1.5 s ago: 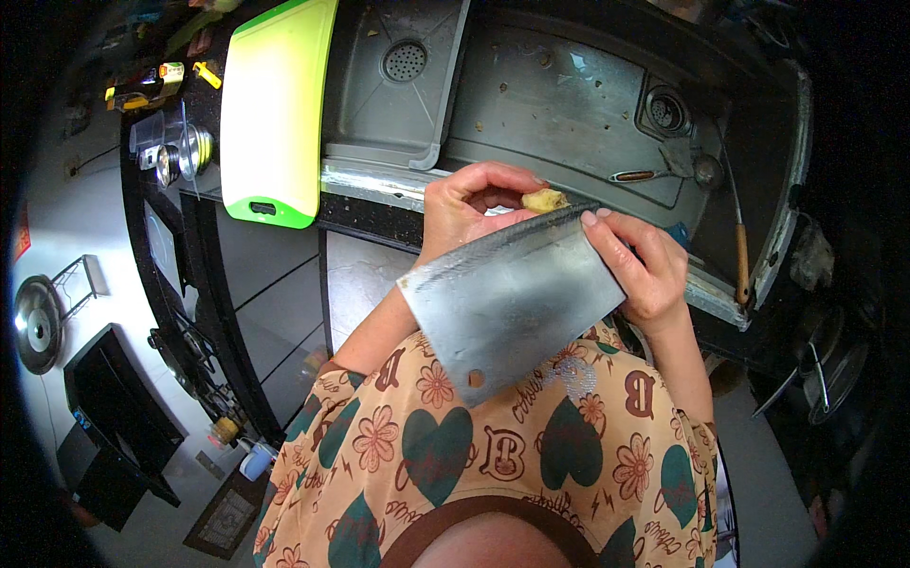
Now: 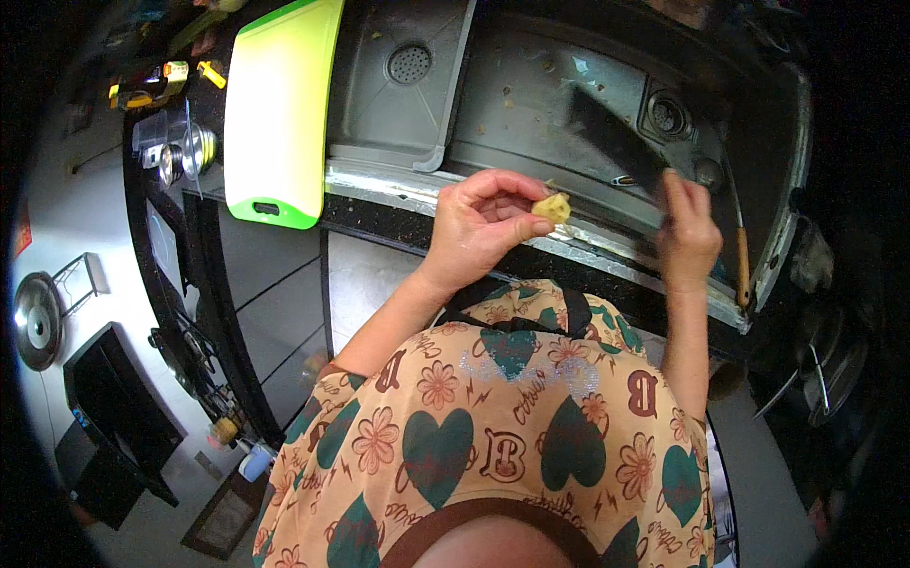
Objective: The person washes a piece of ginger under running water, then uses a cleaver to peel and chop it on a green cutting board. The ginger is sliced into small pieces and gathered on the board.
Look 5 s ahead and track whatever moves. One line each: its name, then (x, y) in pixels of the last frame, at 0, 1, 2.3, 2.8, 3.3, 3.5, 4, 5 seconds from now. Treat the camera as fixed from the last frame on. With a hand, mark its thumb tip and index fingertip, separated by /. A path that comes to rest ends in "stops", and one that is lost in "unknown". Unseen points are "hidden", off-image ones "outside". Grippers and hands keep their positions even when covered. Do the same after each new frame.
small piece of ginger: (552, 209) (555, 185) (548, 170) (553, 176) (559, 170) (561, 168) (552, 172) (557, 178)
steel cleaver with blue handle: (619, 139) (507, 265) (520, 233) (508, 247) (583, 176) (511, 240) (511, 249) (505, 263)
left hand: (541, 222)/(535, 190) (530, 193)/(555, 175) (515, 180)/(537, 167) (528, 190)/(546, 169) (514, 173)/(535, 157) (514, 178)/(546, 158) (520, 200)/(546, 176) (528, 185)/(557, 179)
right hand: (675, 210)/(664, 174) (598, 242)/(591, 210) (604, 237)/(600, 204) (600, 240)/(591, 212) (657, 218)/(644, 178) (607, 232)/(600, 199) (610, 215)/(598, 185) (606, 226)/(593, 198)

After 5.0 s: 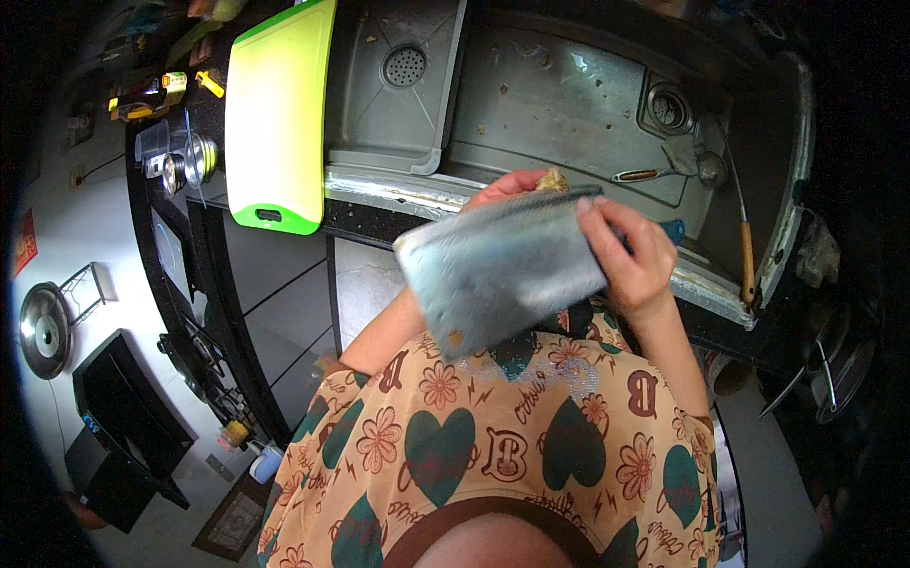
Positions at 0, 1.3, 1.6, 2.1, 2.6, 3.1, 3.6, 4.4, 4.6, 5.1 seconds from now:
small piece of ginger: (552, 180) hidden (549, 175) (547, 177) hidden hidden hidden (544, 173) (531, 181) (532, 171)
steel cleaver with blue handle: (502, 267) (571, 169) (496, 259) (490, 257) (497, 259) (495, 257) (512, 241) (491, 255) (590, 128) (507, 200)
left hand: (523, 189)/(552, 181) (516, 182)/(537, 163) (521, 200)/(541, 177) (533, 207)/(552, 186) unknown
right hand: (603, 228)/(588, 200) (649, 215)/(633, 176) (596, 243)/(583, 214) (593, 234)/(576, 205) (598, 243)/(584, 212) (592, 247)/(579, 215) (607, 218)/(590, 186) (591, 235)/(575, 207) (643, 191)/(628, 161) (617, 218)/(589, 177)

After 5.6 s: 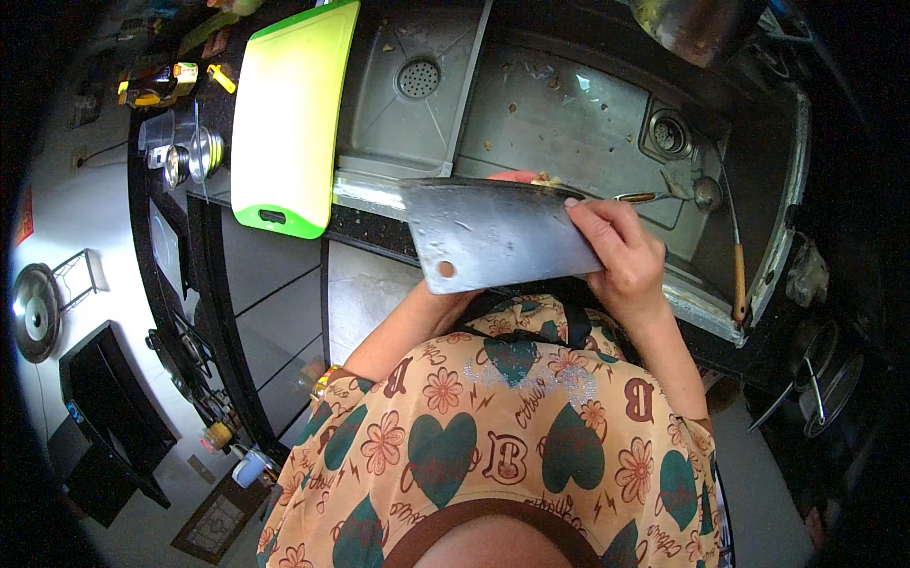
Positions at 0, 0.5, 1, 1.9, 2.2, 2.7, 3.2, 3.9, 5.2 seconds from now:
small piece of ginger: (545, 179) (535, 169) (539, 158) hidden hidden hidden (542, 102) hidden hidden
steel cleaver with blue handle: (502, 234) (601, 94) (575, 116) (539, 149) (540, 160) (576, 173) (573, 157) (599, 129) (590, 129)
left hand: (505, 201)/(532, 181) (523, 168)/(533, 153) (537, 134)/(545, 141) (631, 125)/(621, 126) (647, 140)/(635, 140) (582, 104)/(583, 101) (559, 106)/(557, 86) (567, 132)/(559, 147) (567, 127)/(561, 140)
right hand: (602, 227)/(581, 197) (669, 155)/(667, 104) (671, 29)/(703, 1) (618, 163)/(614, 144) (610, 164)/(613, 138) (618, 164)/(604, 134) (624, 172)/(609, 146) (642, 197)/(642, 154) (632, 199)/(618, 168)

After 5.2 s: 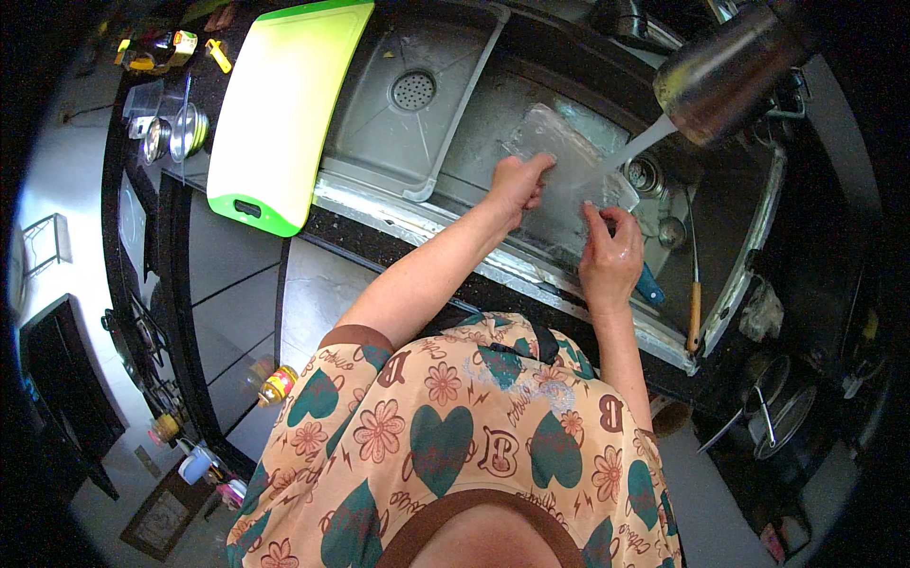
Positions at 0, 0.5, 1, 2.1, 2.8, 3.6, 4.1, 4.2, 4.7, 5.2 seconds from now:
small piece of ginger: hidden hidden hidden (609, 175) (572, 119) (542, 149) (509, 133) (509, 135) (532, 166) (547, 195)
steel cleaver with blue handle: (572, 168) (575, 170) (590, 173) (547, 132) (556, 233) (646, 36) (632, 177) (623, 181) (630, 171) (494, 287)
left hand: (549, 162)/(541, 173) (552, 179)/(552, 177) (556, 165)/(565, 173) (613, 194)/(608, 165) (573, 128)/(571, 108) (542, 148)/(547, 134) (507, 143)/(521, 122) (507, 145)/(521, 122) (525, 168)/(543, 148) (535, 200)/(542, 184)
right hand: (600, 234)/(591, 206) (600, 234)/(601, 207) (604, 226)/(595, 212) (574, 170)/(570, 167) (573, 270)/(568, 257) (704, 66)/(700, 46) (666, 209)/(669, 186) (661, 218)/(664, 195) (659, 240)/(660, 223) (578, 267)/(567, 239)

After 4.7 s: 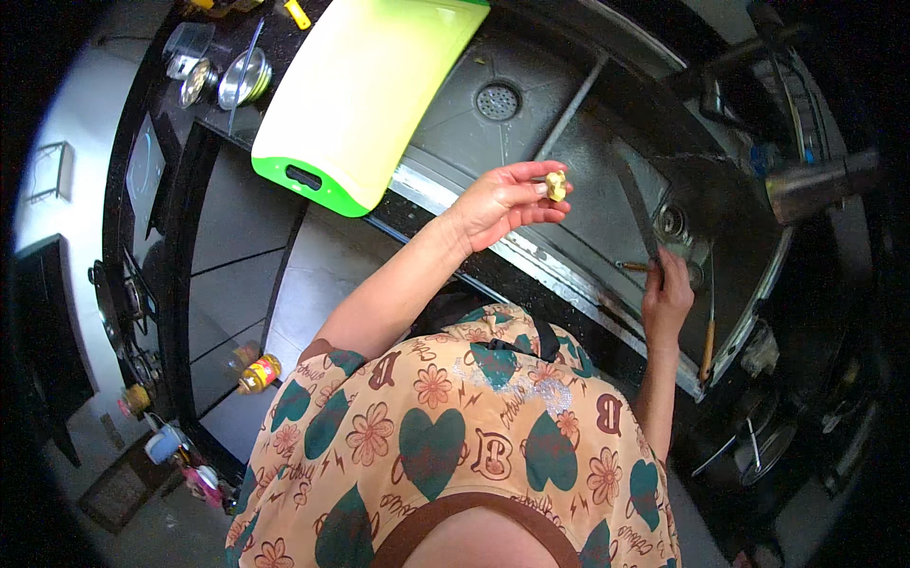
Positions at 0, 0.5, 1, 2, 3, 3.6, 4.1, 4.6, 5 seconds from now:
small piece of ginger: (555, 186) (564, 213) (561, 216) (563, 216) (560, 217) (562, 217) (563, 216) (571, 214) (572, 222)
steel cleaver with blue handle: (636, 203) (511, 286) (508, 280) (519, 279) (511, 286) (578, 225) (517, 277) (544, 259) (528, 273)
left hand: (549, 186)/(565, 172) (554, 215)/(561, 203) (548, 218)/(556, 205) (543, 219)/(557, 204) (534, 210)/(556, 210) (539, 215)/(555, 209) (535, 221)/(553, 210) (547, 219)/(559, 210) (551, 229)/(561, 216)
right hand: (655, 267)/(657, 251) (585, 278)/(580, 250) (581, 272)/(576, 244) (590, 272)/(586, 244) (587, 274)/(583, 245) (630, 258)/(626, 225) (591, 267)/(587, 238) (611, 267)/(610, 237) (595, 272)/(594, 243)

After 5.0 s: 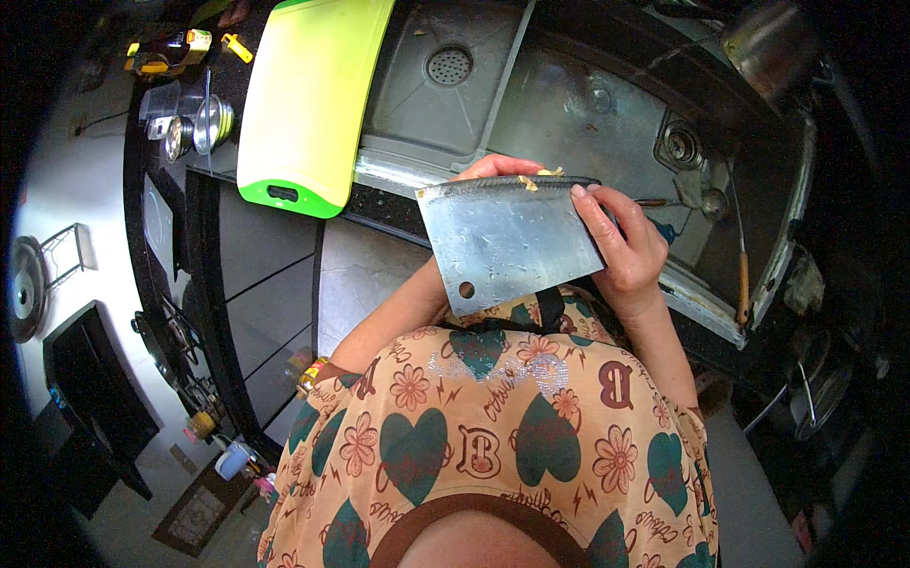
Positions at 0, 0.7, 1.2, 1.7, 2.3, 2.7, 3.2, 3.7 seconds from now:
small piece of ginger: (549, 172) (546, 182) (537, 173) (528, 169) (535, 185) (538, 200) (543, 214) (529, 189)
steel cleaver with blue handle: (509, 240) (578, 135) (626, 72) (635, 113) (578, 109) (543, 113) (581, 88) (592, 105)
left hand: (523, 186)/(536, 168) (539, 195)/(529, 170) (536, 186)/(523, 161) (528, 183)/(514, 157) (533, 200)/(524, 173) (538, 207)/(537, 188) (537, 221)/(540, 196) (528, 207)/(525, 173)
right hand: (590, 224)/(577, 191) (631, 203)/(618, 171) (671, 116)/(665, 98) (694, 167)/(687, 137) (583, 191)/(577, 177) (564, 202)/(566, 189) (591, 185)/(595, 180) (607, 189)/(605, 175)

